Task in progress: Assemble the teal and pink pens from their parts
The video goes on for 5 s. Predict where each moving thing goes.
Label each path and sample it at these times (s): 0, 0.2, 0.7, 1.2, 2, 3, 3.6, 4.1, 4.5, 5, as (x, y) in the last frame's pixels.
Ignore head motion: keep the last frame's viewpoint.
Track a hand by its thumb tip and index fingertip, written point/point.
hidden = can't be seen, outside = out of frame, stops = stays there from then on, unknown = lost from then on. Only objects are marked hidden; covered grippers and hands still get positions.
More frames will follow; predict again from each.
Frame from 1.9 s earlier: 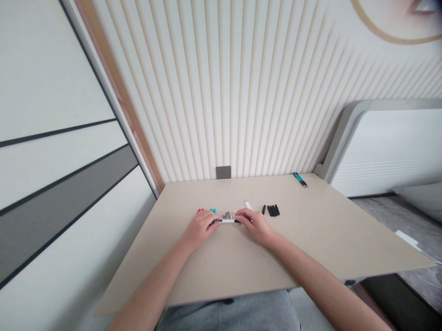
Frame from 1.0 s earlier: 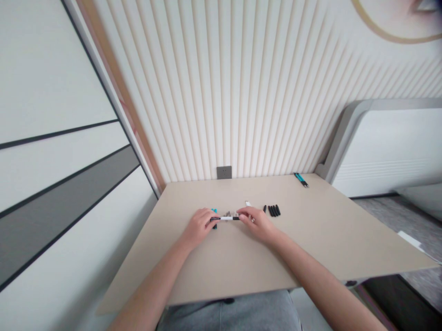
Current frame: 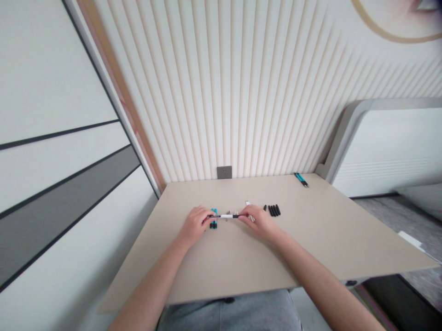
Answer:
white and black pen: (226, 216) (226, 215) (218, 208) (219, 210) (221, 212) (224, 214) stops
left hand: (216, 219)/(215, 218) (216, 219)/(215, 218) (207, 213)/(207, 211) (208, 213)/(208, 211) (211, 215)/(211, 214) (213, 217)/(213, 216) (213, 217)/(213, 216) (214, 218)/(214, 216) (214, 219)/(215, 216) (213, 213)/(211, 201)
right hand: (241, 218)/(240, 219) (240, 218)/(239, 217) (239, 216)/(235, 215) (229, 223)/(226, 222) (242, 212)/(242, 210) (242, 212)/(242, 218) (243, 213)/(241, 217) (241, 216)/(240, 219) (241, 218)/(239, 221) (238, 225)/(237, 226)

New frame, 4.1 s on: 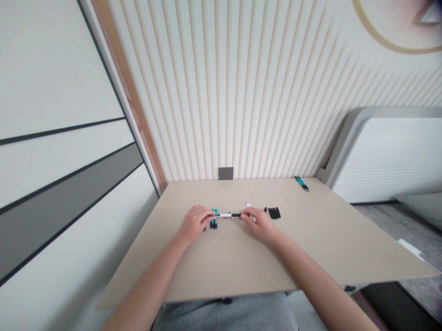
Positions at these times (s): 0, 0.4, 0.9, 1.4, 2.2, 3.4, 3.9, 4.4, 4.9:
white and black pen: (226, 215) (226, 216) (224, 215) (221, 215) (234, 220) (233, 204) (256, 189) (304, 189) (303, 185)
left hand: (215, 218)/(215, 217) (215, 219)/(215, 216) (214, 213)/(213, 201) (215, 214)/(209, 194) (218, 230)/(222, 225) (217, 217)/(215, 198) (204, 208)/(206, 200) (206, 211)/(209, 210) (207, 212)/(209, 213)
right hand: (242, 217)/(240, 220) (242, 219)/(240, 222) (238, 226)/(237, 227) (231, 230)/(231, 230) (247, 217)/(242, 215) (245, 212)/(242, 209) (265, 198)/(263, 197) (307, 199)/(309, 195) (307, 196)/(305, 196)

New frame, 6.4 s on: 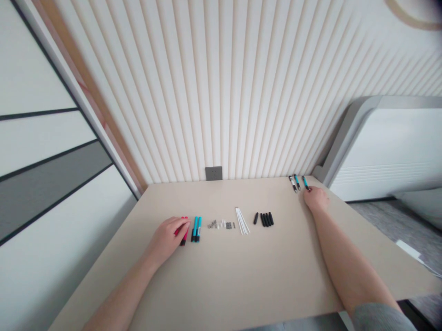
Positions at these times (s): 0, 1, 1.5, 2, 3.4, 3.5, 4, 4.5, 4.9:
left hand: (189, 224)/(192, 224) (190, 225)/(192, 224) (189, 225)/(192, 225) (189, 225)/(192, 225) (189, 226)/(193, 225) (189, 226)/(193, 226) (189, 225)/(192, 225) (185, 227)/(188, 221) (188, 250)/(190, 220)

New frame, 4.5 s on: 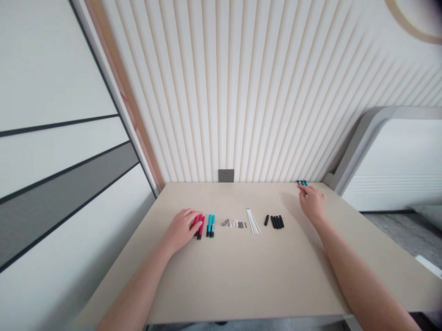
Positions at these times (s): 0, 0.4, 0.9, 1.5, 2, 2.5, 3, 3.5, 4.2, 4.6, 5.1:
teal pen barrel: (209, 225) (209, 225) (209, 225) (209, 226) (215, 233) (221, 241) (220, 233) (222, 224) (223, 224) stops
left hand: (201, 222)/(204, 217) (203, 243)/(205, 216) (208, 242)/(210, 217) (211, 242)/(213, 217) (215, 240)/(215, 215) (221, 249)/(225, 222) (219, 237)/(224, 233) (214, 229)/(220, 224) (212, 228)/(219, 228) stops
right hand: (302, 192)/(298, 188) (255, 203)/(249, 201) (265, 206)/(260, 205) (258, 211)/(252, 210) (254, 213)/(249, 211) (228, 241)/(220, 236) (229, 240)/(224, 234) (247, 218)/(244, 218) (246, 227)/(244, 225) (243, 222)/(243, 225) (238, 225)/(238, 226)

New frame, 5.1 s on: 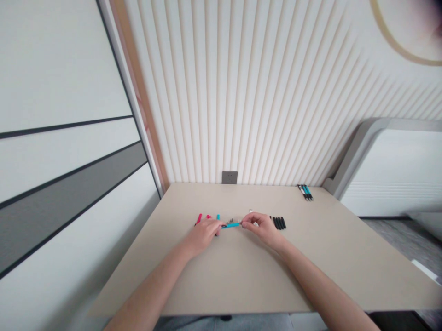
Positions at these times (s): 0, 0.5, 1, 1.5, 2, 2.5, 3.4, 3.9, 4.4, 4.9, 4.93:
teal pen barrel: (229, 225) (230, 226) (230, 227) (221, 214) (221, 215) (222, 216) (228, 224) (223, 216) (228, 224) stops
left hand: (218, 228)/(226, 229) (218, 229)/(226, 229) (223, 233)/(229, 228) (214, 218)/(217, 216) (214, 218)/(218, 218) (216, 219)/(218, 219) (221, 227)/(225, 224) (220, 221)/(223, 219) (221, 227)/(224, 225) stops
right hand: (243, 223)/(242, 225) (241, 226)/(241, 227) (241, 225)/(241, 227) (253, 221)/(252, 223) (247, 223)/(244, 223) (236, 226)/(236, 226) (240, 226)/(235, 222) (259, 208)/(255, 205) (260, 218)/(260, 222) (262, 214)/(261, 220) (262, 213)/(261, 219)

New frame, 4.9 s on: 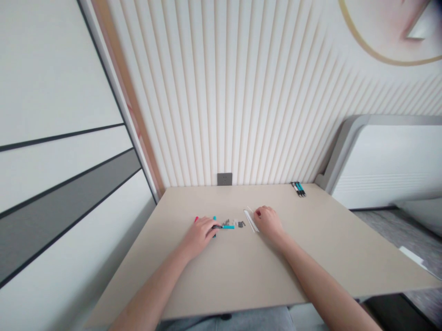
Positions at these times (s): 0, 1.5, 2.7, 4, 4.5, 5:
teal pen barrel: (224, 227) (221, 221) (221, 223) (223, 226) (223, 225) (219, 220)
white ink refill: (251, 219) (237, 218) (236, 223) (240, 227) (239, 227) (237, 218)
right hand: (257, 213)/(257, 218) (247, 220)/(242, 220) (243, 225)/(240, 226) (247, 224)/(243, 219) (246, 224)/(243, 222) (249, 216)/(245, 217)

